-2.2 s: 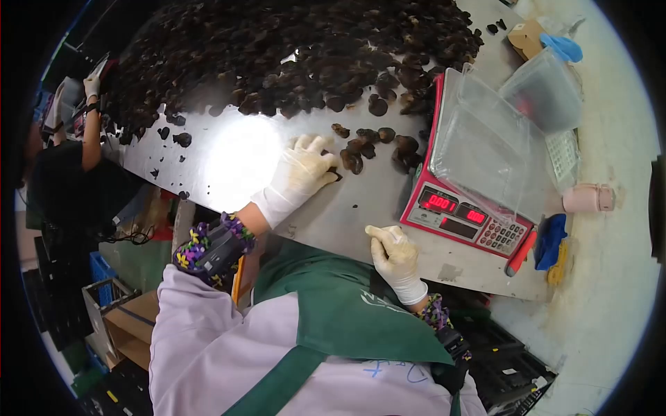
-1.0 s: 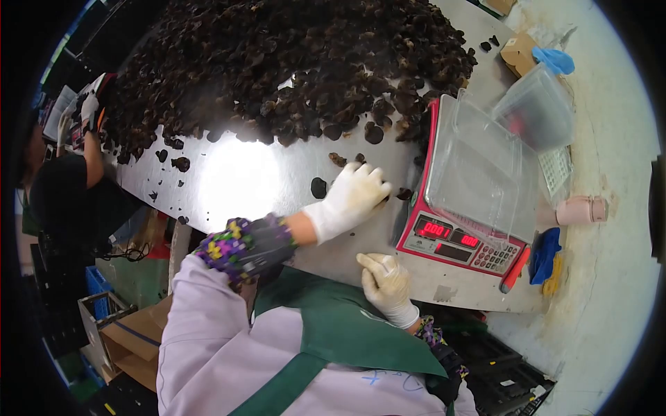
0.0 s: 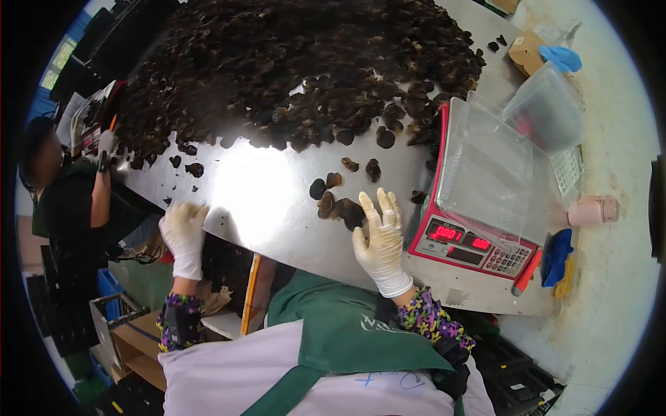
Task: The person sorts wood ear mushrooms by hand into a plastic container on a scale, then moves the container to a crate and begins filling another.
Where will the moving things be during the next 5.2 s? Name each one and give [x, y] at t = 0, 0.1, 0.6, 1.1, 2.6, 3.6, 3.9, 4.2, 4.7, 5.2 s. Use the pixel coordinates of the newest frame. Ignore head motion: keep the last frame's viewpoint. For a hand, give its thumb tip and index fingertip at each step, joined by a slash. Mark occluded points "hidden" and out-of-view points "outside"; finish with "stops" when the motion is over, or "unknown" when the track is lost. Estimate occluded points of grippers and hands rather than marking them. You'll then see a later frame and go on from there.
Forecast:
left hand: [200, 209]/[196, 212] [184, 226]/[180, 230] [327, 142]/[329, 122] [332, 114]/[340, 107] [312, 128]/[316, 124] [218, 187]/[213, 179] [232, 178]/[226, 165] [214, 194]/[210, 196] [243, 151]/[234, 125] [319, 169]/[319, 164]

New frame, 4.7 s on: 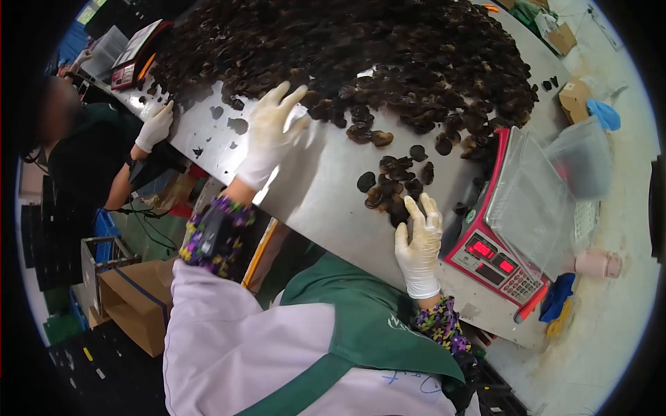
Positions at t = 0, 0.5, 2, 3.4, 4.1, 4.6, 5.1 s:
left hand: [304, 118]/[302, 88] [388, 159]/[388, 153] [292, 110]/[296, 102] [374, 137]/[376, 127] [385, 170]/[387, 164] [206, 175]/[212, 173] [342, 203]/[346, 200]
right hand: [405, 225]/[409, 198] [404, 226]/[409, 201] [404, 226]/[409, 200] [405, 226]/[411, 199] [406, 225]/[412, 200] [406, 226]/[409, 200] [362, 243]/[375, 209]

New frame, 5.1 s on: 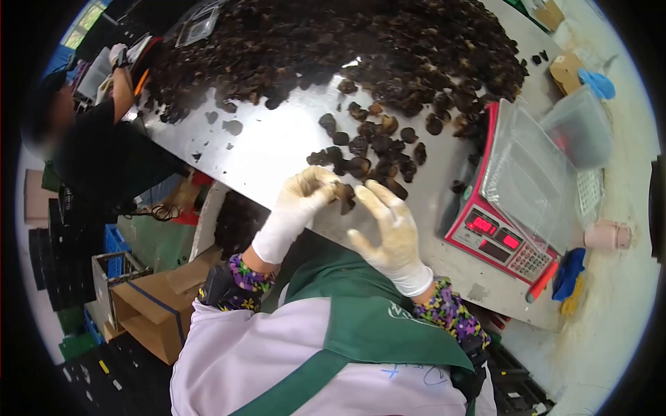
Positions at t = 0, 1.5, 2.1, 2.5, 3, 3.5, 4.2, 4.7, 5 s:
handful of wood ear mushrooms: [375, 154] [375, 154] [402, 165] [389, 169] stops
left hand: [333, 188]/[337, 185] [314, 183]/[291, 149] [402, 167]/[403, 136] [401, 131]/[410, 116] [307, 115]/[304, 112] [328, 132]/[339, 113] [203, 172]/[193, 157] [391, 112]/[393, 87] [418, 147]/[419, 127]
right hand: [356, 225]/[363, 189] [387, 210]/[425, 169] [385, 205]/[427, 161] [388, 204]/[430, 162] [388, 204]/[428, 164] [390, 203]/[427, 164] stops

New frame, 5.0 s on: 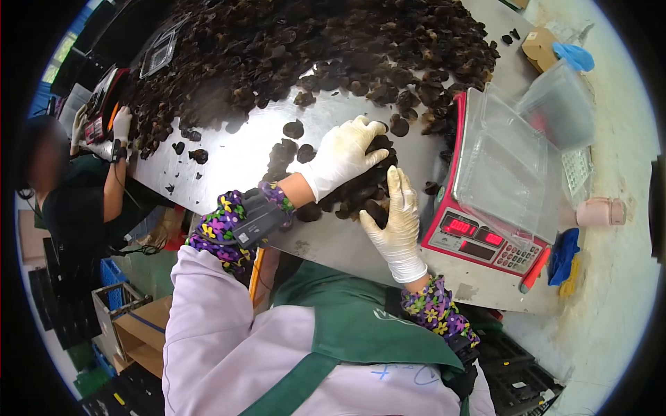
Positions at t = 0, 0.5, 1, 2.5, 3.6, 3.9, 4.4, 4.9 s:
handful of wood ear mushrooms: [362, 182] [362, 182] [362, 182] [362, 182] [347, 178] [362, 166] [355, 185] [510, 182]
left hand: [383, 153]/[382, 131] [341, 130]/[346, 119] [376, 92]/[373, 83] [183, 180]/[184, 172] [344, 197]/[332, 147] [370, 163]/[360, 129] [356, 157]/[364, 150] [531, 155]/[529, 148]
right hand: [363, 212]/[394, 169] [364, 213]/[394, 170] [365, 212]/[396, 169] [365, 212]/[391, 171] [336, 215]/[360, 149] [342, 198]/[373, 138] [345, 196]/[369, 153] [501, 197]/[543, 154]

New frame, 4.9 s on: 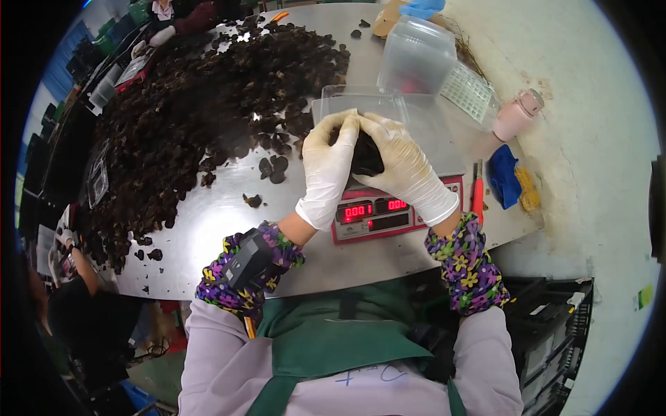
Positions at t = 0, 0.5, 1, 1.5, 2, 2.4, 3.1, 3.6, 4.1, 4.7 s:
clear plastic clamshell container: [362, 120] [362, 120] [362, 120] [362, 120] [362, 120] [362, 120] [362, 120] [367, 146] [370, 150] [373, 172]
handful of wood ear mushrooms: [361, 152] [368, 158] [368, 158] [368, 158] [368, 158] [368, 158] [368, 158] [368, 158] [368, 155] [372, 173]
left hand: [353, 120]/[355, 116] [290, 153]/[295, 144] [322, 176]/[326, 162] [286, 193]/[285, 179] [334, 179]/[335, 172] [273, 209]/[271, 200] [288, 192]/[290, 179] [318, 181]/[316, 167] [314, 176]/[319, 167] [324, 211]/[323, 193]
right hand: [357, 169]/[361, 112] [424, 154]/[429, 129] [398, 193]/[400, 187] [443, 174]/[439, 175] [441, 178]/[436, 178] [443, 177]/[438, 177] [445, 174]/[440, 173] [434, 116]/[421, 115] [415, 164]/[424, 141] [424, 201]/[424, 206]

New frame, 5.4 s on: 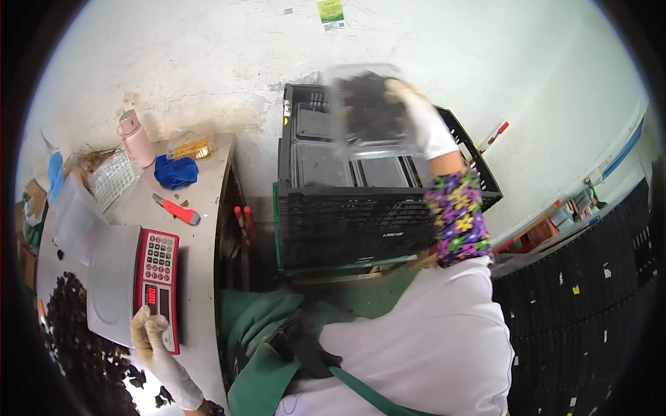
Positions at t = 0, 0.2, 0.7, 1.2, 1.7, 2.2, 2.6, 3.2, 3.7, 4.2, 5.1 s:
clear plastic clamshell container: [368, 109] [378, 116] [348, 111] [319, 107] [319, 107] [319, 107] [319, 107] [319, 107] hidden hidden hidden
left hand: [147, 320]/[145, 309] [144, 332]/[142, 322] outside [166, 413]/outside [126, 344]/[118, 338] [249, 86]/[246, 59] [376, 140]/[389, 105] [240, 238]/[214, 196] outside outside [118, 346]/[93, 338]
right hand: [391, 79]/[384, 84] [390, 93]/[388, 103] [156, 92]/[155, 88] [79, 247]/[79, 237] [331, 56]/[334, 52] [471, 145]/[474, 147] [472, 153]/[470, 155] [480, 136]/[478, 131] [107, 210]/[97, 208] [69, 209]/[64, 206] [129, 299]/[118, 299]

